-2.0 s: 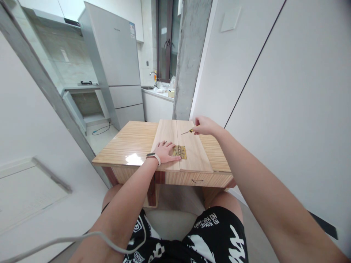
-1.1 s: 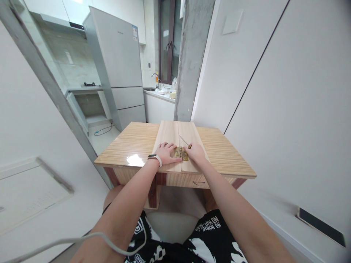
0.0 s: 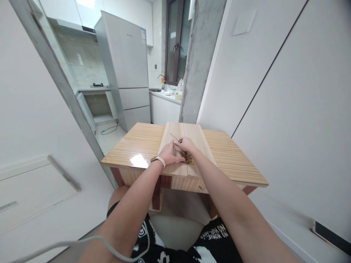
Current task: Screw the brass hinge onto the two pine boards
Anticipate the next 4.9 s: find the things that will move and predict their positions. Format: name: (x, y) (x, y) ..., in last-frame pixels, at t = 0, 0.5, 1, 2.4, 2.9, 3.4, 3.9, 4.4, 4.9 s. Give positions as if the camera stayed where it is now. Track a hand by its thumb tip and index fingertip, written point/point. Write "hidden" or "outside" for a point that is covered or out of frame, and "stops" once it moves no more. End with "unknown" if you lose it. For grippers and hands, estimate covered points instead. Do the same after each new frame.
yellow and black screwdriver: (178, 140) (196, 137) (191, 140) (183, 140) stops
left hand: (184, 160)/(175, 140) (181, 154)/(176, 142) (177, 153)/(176, 143) (178, 152)/(178, 143) (189, 140)/(188, 135) (191, 140)/(191, 137) (191, 141)/(188, 136) (190, 141)/(189, 138) (190, 140)/(186, 138)
right hand: (176, 144)/(178, 145) (196, 136)/(200, 132) (190, 137)/(193, 134) (182, 126)/(177, 133) (182, 128)/(187, 133) (184, 130)/(189, 130) (187, 134)/(187, 133) (186, 136)/(184, 132) (186, 133)/(187, 132)

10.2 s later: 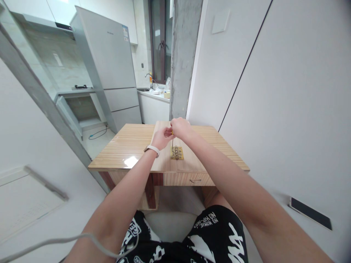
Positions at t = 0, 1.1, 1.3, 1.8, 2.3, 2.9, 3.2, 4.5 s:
right hand: (174, 130)/(173, 129) (170, 126)/(172, 127) (172, 127)/(173, 127) (172, 129)/(168, 128) (169, 125)/(174, 125) (174, 127)/(170, 128) (171, 129)/(170, 123) (170, 129)/(173, 126)

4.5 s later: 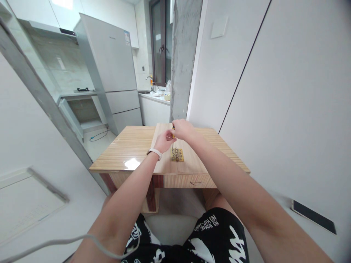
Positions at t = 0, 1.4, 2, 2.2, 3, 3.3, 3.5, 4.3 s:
left hand: (177, 140)/(174, 136) (175, 139)/(174, 134) (176, 140)/(171, 137) (175, 141)/(172, 136) (176, 140)/(172, 137) (178, 141)/(177, 134) (176, 141)/(176, 136) (174, 152)/(175, 151)
right hand: (170, 131)/(174, 129) (173, 132)/(172, 131) (169, 133)/(172, 129) (171, 131)/(173, 133) (170, 132)/(172, 129) (173, 134)/(172, 134) (173, 136)/(169, 132) (175, 142)/(168, 134)

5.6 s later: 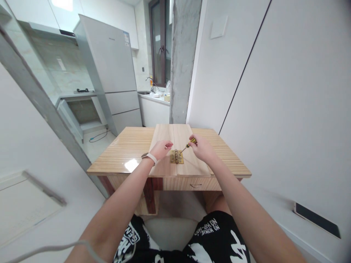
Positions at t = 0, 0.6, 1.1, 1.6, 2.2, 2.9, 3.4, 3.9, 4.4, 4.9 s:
left hand: (171, 148)/(174, 146) (178, 148)/(181, 146) (185, 146)/(187, 143) (187, 147)/(189, 145) (187, 145)/(185, 143) (186, 144)/(190, 141) (186, 145)/(186, 139) (186, 144)/(189, 139) (188, 146)/(188, 142) (189, 145)/(188, 139)
right hand: (190, 143)/(190, 141) (187, 141)/(190, 140) (185, 138)/(187, 139) (185, 140)/(186, 139) (183, 134)/(189, 136) (189, 137)/(185, 139) (183, 134)/(188, 136) (188, 136)/(186, 137) (185, 138)/(187, 133) (186, 133)/(190, 135)

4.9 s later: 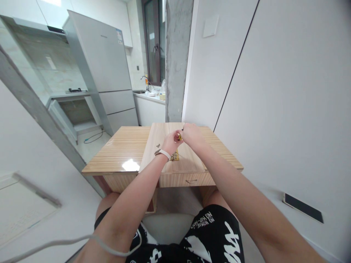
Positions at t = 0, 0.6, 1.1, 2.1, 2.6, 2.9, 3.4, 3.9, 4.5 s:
right hand: (179, 130)/(184, 133) (181, 134)/(177, 134) (177, 130)/(182, 132) (180, 135)/(176, 131) (176, 130)/(181, 132) (179, 132)/(180, 133) (182, 136)/(177, 135) (177, 131)/(181, 133) (181, 138)/(176, 136)

